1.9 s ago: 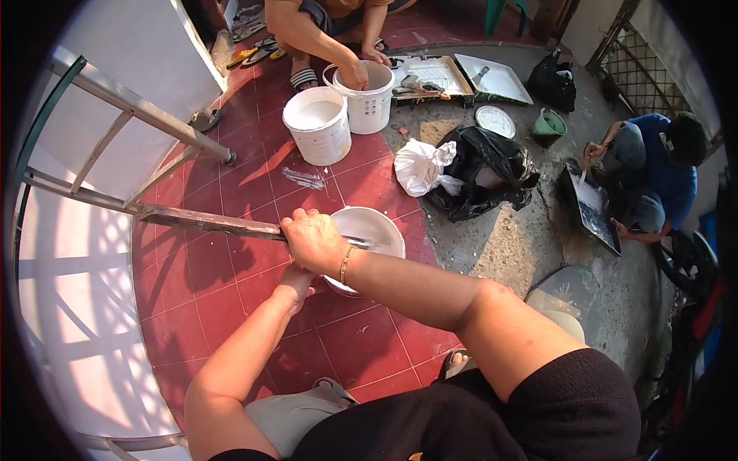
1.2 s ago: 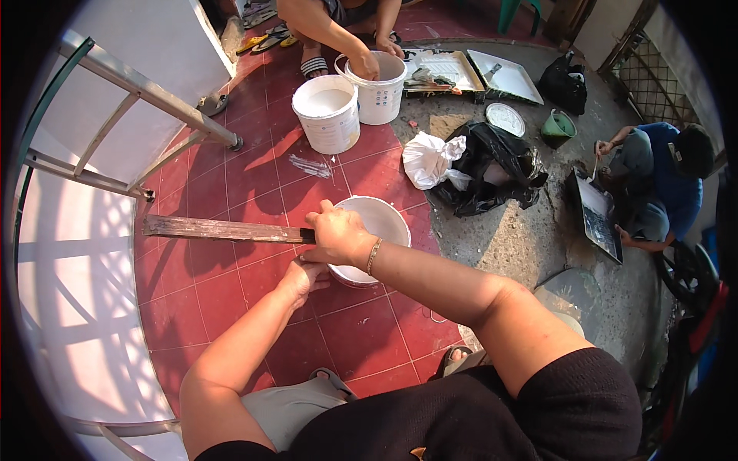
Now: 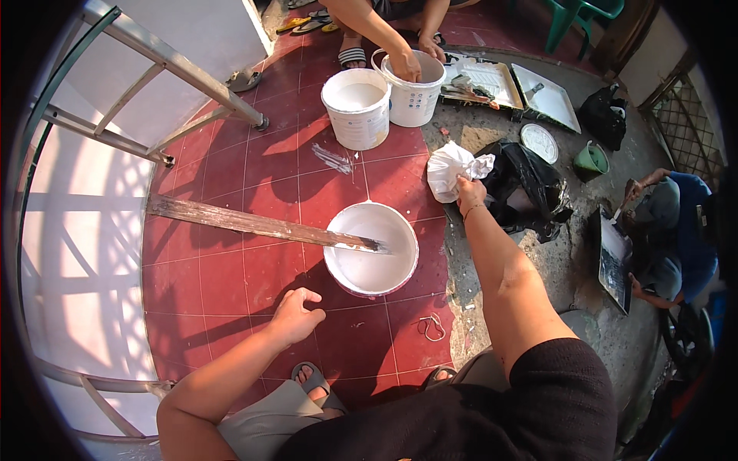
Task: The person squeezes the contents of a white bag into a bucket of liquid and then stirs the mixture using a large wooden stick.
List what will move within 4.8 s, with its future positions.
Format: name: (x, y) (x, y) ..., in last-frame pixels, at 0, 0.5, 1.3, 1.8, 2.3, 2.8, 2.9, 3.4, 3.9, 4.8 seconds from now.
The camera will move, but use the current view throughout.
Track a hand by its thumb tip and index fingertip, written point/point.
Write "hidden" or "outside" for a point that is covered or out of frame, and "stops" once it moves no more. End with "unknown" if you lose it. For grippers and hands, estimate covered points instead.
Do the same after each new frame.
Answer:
white plastic bag: (455, 171) (464, 166) (441, 334) (354, 355) (387, 317) (371, 323) (374, 323) (388, 328) (375, 327) (374, 331)
left hand: (322, 315)/(316, 302) (353, 331)/(347, 314) (455, 315)/(416, 222) (445, 354)/(467, 287) (448, 318)/(453, 282) (438, 311)/(445, 290) (435, 310)/(443, 289) (429, 305)/(438, 275) (419, 298)/(437, 271) (430, 290)/(441, 276)
right hand: (455, 176)/(461, 181) (470, 168)/(475, 172) (553, 297)/(533, 274) (442, 262)/(441, 258) (433, 229)/(430, 230) (414, 270)/(411, 238) (414, 281)/(413, 238) (457, 330)/(429, 265) (433, 305)/(425, 282) (421, 282)/(421, 239)

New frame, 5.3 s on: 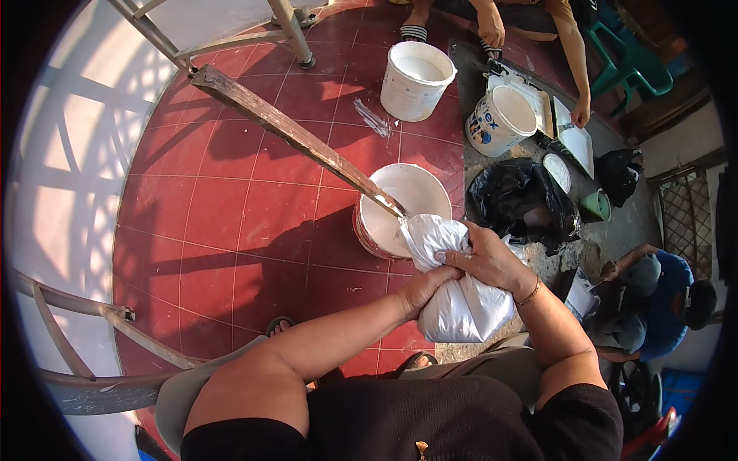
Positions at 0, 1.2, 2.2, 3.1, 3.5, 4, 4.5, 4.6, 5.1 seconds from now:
left hand: (459, 271)/(469, 264) (464, 263)/(468, 247) (454, 264)/(464, 258) (461, 242)/(472, 244) (461, 255)/(472, 250) (458, 249)/(472, 251) (461, 254)/(471, 250) stops
right hand: (444, 258)/(452, 237) (454, 251)/(459, 225) (452, 248)/(449, 238) (465, 234)/(459, 246) (458, 245)/(464, 249) (447, 249)/(460, 230) stops

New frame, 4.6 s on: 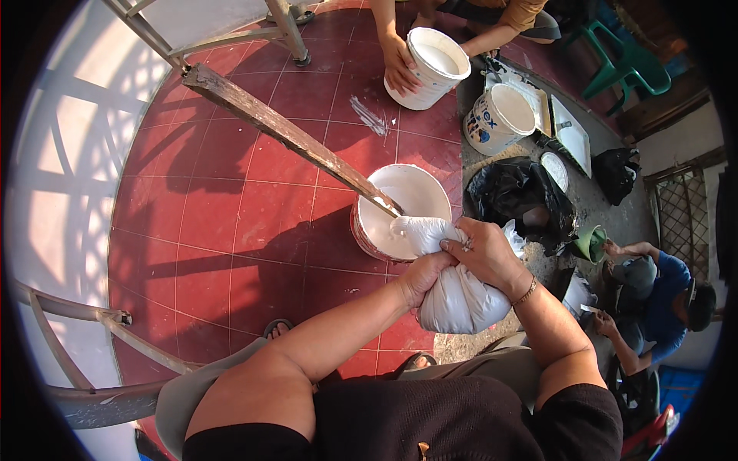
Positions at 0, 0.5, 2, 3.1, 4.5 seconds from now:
left hand: (462, 255)/(470, 251) (464, 255)/(473, 253) (465, 259)/(471, 253) (460, 256)/(468, 253) (462, 283)/(469, 268)

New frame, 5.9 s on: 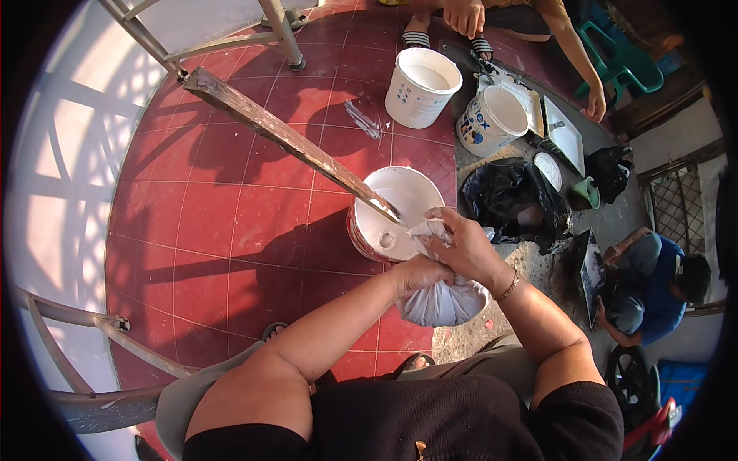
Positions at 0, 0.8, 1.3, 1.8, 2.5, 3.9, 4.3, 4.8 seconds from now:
left hand: (451, 282)/(458, 273) (455, 279)/(462, 266) (456, 279)/(464, 265) (459, 273)/(465, 262) (465, 266)/(464, 261) (455, 278)/(458, 269) (456, 277)/(458, 271) (457, 284)/(456, 274)
right hand: (428, 239)/(432, 223) (433, 240)/(440, 234) (428, 251)/(436, 240) (426, 241)/(435, 238) (421, 242)/(428, 233) (417, 245)/(422, 241) (414, 237)/(419, 233) (421, 232)/(422, 239)

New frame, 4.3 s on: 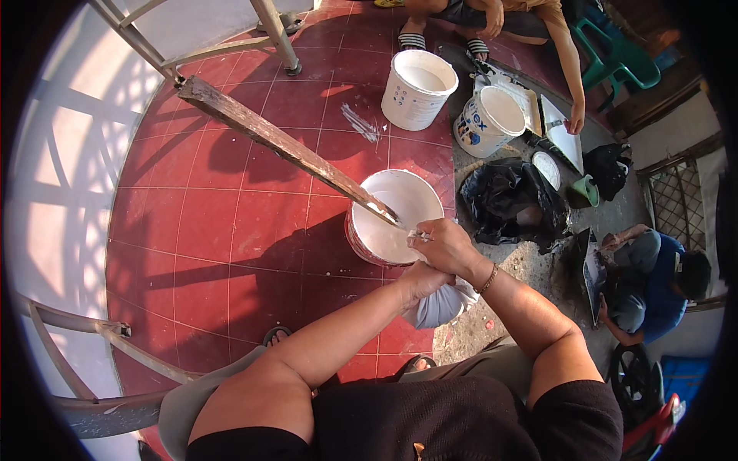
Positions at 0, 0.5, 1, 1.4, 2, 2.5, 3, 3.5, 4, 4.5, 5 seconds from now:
long wooden stick: (289, 148) (289, 148) (289, 148) (295, 139) (329, 126) (329, 126) (329, 126) (329, 126) (329, 126) (329, 126) (330, 109)
white plastic bag: (441, 297) (442, 289) (438, 286) (435, 284) (440, 279) (476, 265) (492, 218) (473, 202) (478, 211) stops
left hand: (454, 279)/(457, 273) (456, 286)/(455, 275) (444, 290)/(440, 276) (441, 290)/(438, 274) (443, 292)/(440, 269) (478, 286)/(473, 270) (496, 233)/(489, 222) (484, 226)/(474, 213) (461, 291)/(462, 279) (309, 197)/(308, 190) (298, 145)/(309, 155)
right hand: (412, 240)/(417, 236) (418, 235)/(420, 241) (393, 225)/(396, 236) (394, 215)/(395, 219) (445, 207)/(438, 206) (499, 291)/(487, 244) (502, 239)/(504, 221) (490, 230)/(493, 219) (500, 242)/(501, 236) (410, 249)/(409, 238) (318, 138)/(380, 99)

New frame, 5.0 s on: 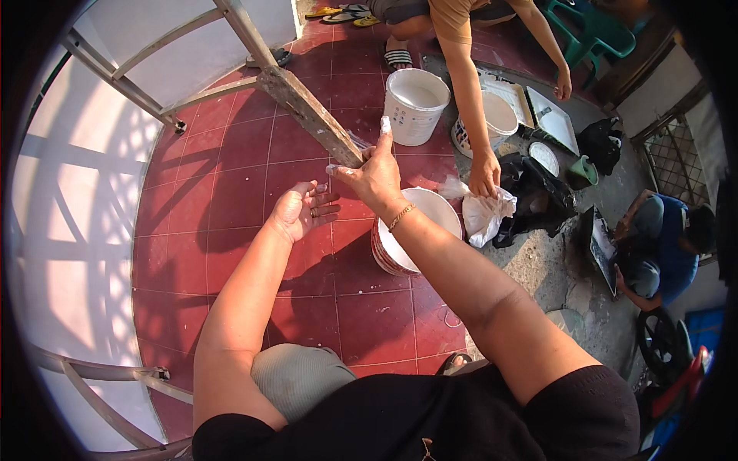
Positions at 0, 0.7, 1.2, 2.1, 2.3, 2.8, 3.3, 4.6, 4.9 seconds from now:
long wooden stick: (339, 143) (456, 163) (457, 153) (483, 144) (456, 164) (463, 169) (461, 156) (479, 156) (489, 162)
left hand: (312, 179)/(324, 187) (346, 206)/(351, 219) (343, 206)/(348, 220) (338, 206)/(345, 220) (341, 205)/(348, 219) (346, 208)/(350, 222) (353, 202)/(348, 215) (327, 224)/(335, 185) (326, 240)/(350, 200)
right hand: (332, 171)/(381, 126) (417, 186)/(419, 154) (421, 174)/(418, 162) (448, 166)/(439, 156) (419, 186)/(409, 176) (421, 198)/(415, 185) (422, 183)/(414, 164) (446, 172)/(443, 156) (457, 179)/(449, 163)

